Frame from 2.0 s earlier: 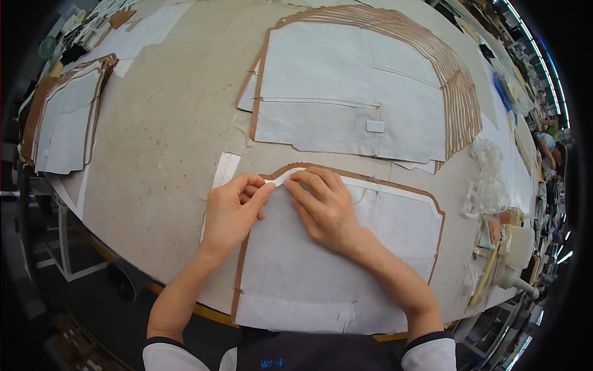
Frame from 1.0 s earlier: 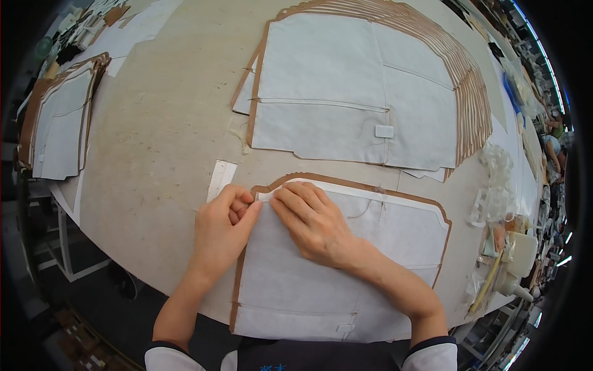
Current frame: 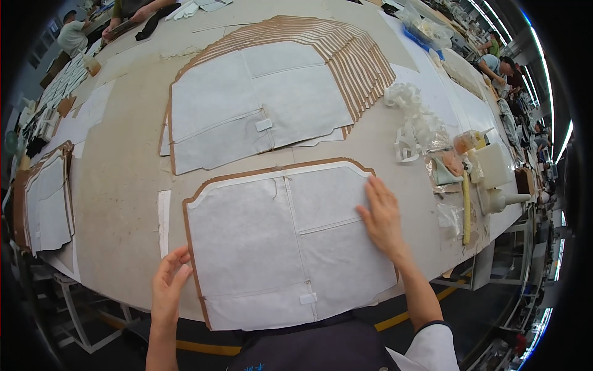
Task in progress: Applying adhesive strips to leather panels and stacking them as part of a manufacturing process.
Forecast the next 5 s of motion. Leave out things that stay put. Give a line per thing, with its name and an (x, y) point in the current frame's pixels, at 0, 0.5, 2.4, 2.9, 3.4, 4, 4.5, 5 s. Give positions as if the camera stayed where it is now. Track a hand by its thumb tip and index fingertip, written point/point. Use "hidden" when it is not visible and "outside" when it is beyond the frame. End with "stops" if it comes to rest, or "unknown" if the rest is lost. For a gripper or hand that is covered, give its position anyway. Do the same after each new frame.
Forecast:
white-lined brown leather panel: (289, 243) (289, 238) (95, 239) stops
white-lined brown leather panel: (258, 104) (258, 104) (258, 104) (258, 104) (258, 104) (257, 102) (261, 94) (310, 187)
white adhesive strip: (280, 173) (275, 172) (82, 187) (82, 187) (82, 187) (82, 187) hidden hidden
left hand: (186, 266)/(185, 248) (208, 252)/(209, 254) unknown
right hand: (360, 209)/(369, 184) (390, 210)/(390, 208) unknown

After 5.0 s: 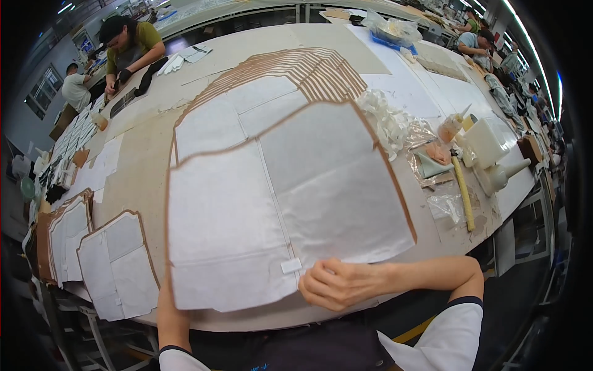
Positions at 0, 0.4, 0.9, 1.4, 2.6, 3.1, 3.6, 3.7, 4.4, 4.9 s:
white-lined brown leather panel: (283, 209) (271, 252) (278, 257) stops
white adhesive strip: hidden hidden hidden (323, 147) (209, 241) (242, 258) (260, 252) (250, 235) (253, 233) (258, 197)
tangled bunch of white strips: (389, 122) (389, 122) (389, 122) (394, 98) (395, 138) stops
left hand: (174, 203)/(195, 193) (187, 234)/(182, 223) (343, 148)/(336, 146) (312, 154)/(312, 146) (165, 249)/(169, 243) (208, 268)/(214, 273) (260, 265)/(258, 257) (252, 243)/(259, 241) (233, 233)/(230, 239) (238, 199)/(231, 203)
right hand: (318, 285)/(313, 279) (308, 319)/(308, 314) (371, 122)/(391, 102) (408, 108)/(409, 108) (243, 233)/(245, 241) (274, 242)/(276, 248) (260, 258)/(264, 254) (264, 185)/(269, 172) (274, 228)/(278, 234) (275, 189)/(283, 190)

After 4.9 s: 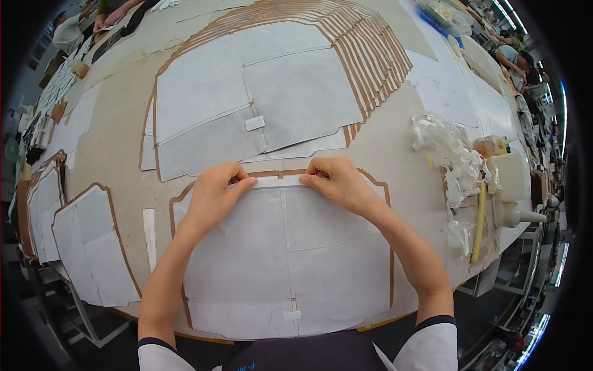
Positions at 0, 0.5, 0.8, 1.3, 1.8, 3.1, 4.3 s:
white adhesive strip: (279, 182) (278, 180) (279, 180) (279, 181) (278, 180) (295, 178) (299, 177)
left hand: (253, 180)/(242, 183) (252, 179)/(241, 182) (253, 180)/(241, 184) (252, 180)/(240, 183) (252, 181)/(241, 182) (262, 206)/(279, 182) (340, 202)/(351, 181)
right hand: (303, 177)/(311, 179) (302, 178)/(312, 179) (303, 178)/(313, 180) (305, 177)/(315, 180) (301, 177)/(313, 178) (355, 173)/(364, 182) (370, 184)/(374, 192)

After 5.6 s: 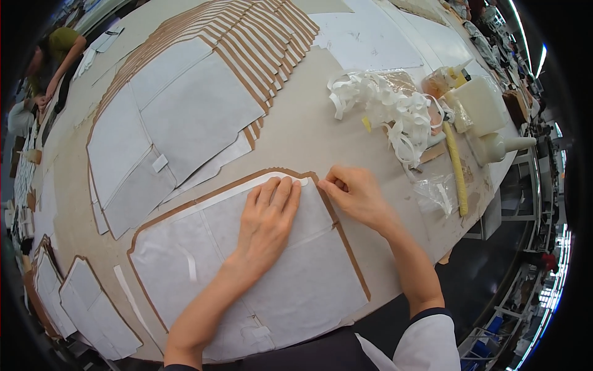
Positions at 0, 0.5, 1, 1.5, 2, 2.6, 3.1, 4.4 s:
white adhesive strip: (218, 198) (218, 198) (203, 204) (198, 210) (197, 213) (192, 214) (190, 214) (185, 216)
left hand: (283, 210)/(297, 183) (285, 224)/(297, 200) (185, 223)/(175, 222) (155, 231)/(159, 236) (155, 231)/(154, 237) (154, 230)/(154, 237) (149, 241)/(150, 246) (142, 251)/(146, 258)
right hand: (324, 185)/(331, 188) (322, 195)/(310, 182) (214, 215)/(203, 211) (223, 223)/(201, 212) (226, 229)/(204, 212) (208, 235)/(188, 216) (180, 243)/(160, 228) (168, 249)/(147, 235)

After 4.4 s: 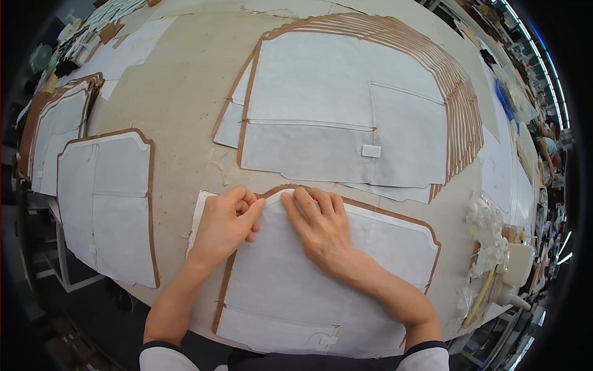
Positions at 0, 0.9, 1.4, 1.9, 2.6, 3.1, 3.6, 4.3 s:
white-lined brown leather panel: (324, 276) (324, 276) (324, 276) (330, 260) (202, 247) (121, 201) (102, 210) (102, 210)
white adhesive strip: (345, 207) (334, 203) (343, 206) (352, 205) (211, 134) (110, 141) (102, 146) (102, 146)
left hand: (264, 201)/(258, 210) (243, 234)/(238, 226) (238, 270)/(241, 248) (245, 274)/(242, 266) (116, 269)/(117, 266) (62, 204)/(55, 195) (202, 203)/(202, 188) (251, 149)/(245, 127)
right hand: (300, 222)/(293, 195) (285, 232)/(268, 202) (342, 239)/(330, 219) (433, 285)/(434, 278) (390, 263)/(409, 256) (178, 204)/(180, 192) (366, 163)/(375, 138) (339, 191)/(345, 160)

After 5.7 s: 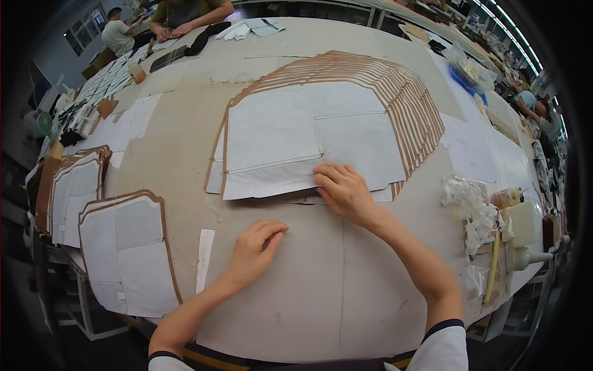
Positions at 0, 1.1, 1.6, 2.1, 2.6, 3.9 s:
white-lined brown leather panel: (313, 141) (355, 276) (337, 287) (338, 278) (337, 281) (338, 301)
white-lined brown leather panel: hidden (317, 138) (319, 164) (318, 168) (320, 173) (327, 131)
left hand: (280, 237)/(283, 230) (243, 134)/(255, 132) (222, 162)/(238, 162) (225, 148)/(247, 145) (231, 145)/(247, 152) (222, 132)/(249, 136)
right hand: (327, 190)/(318, 178) (376, 315)/(378, 311) (361, 353)/(361, 345) (349, 351)/(353, 349) (347, 354)/(350, 353) (346, 130)/(336, 121)

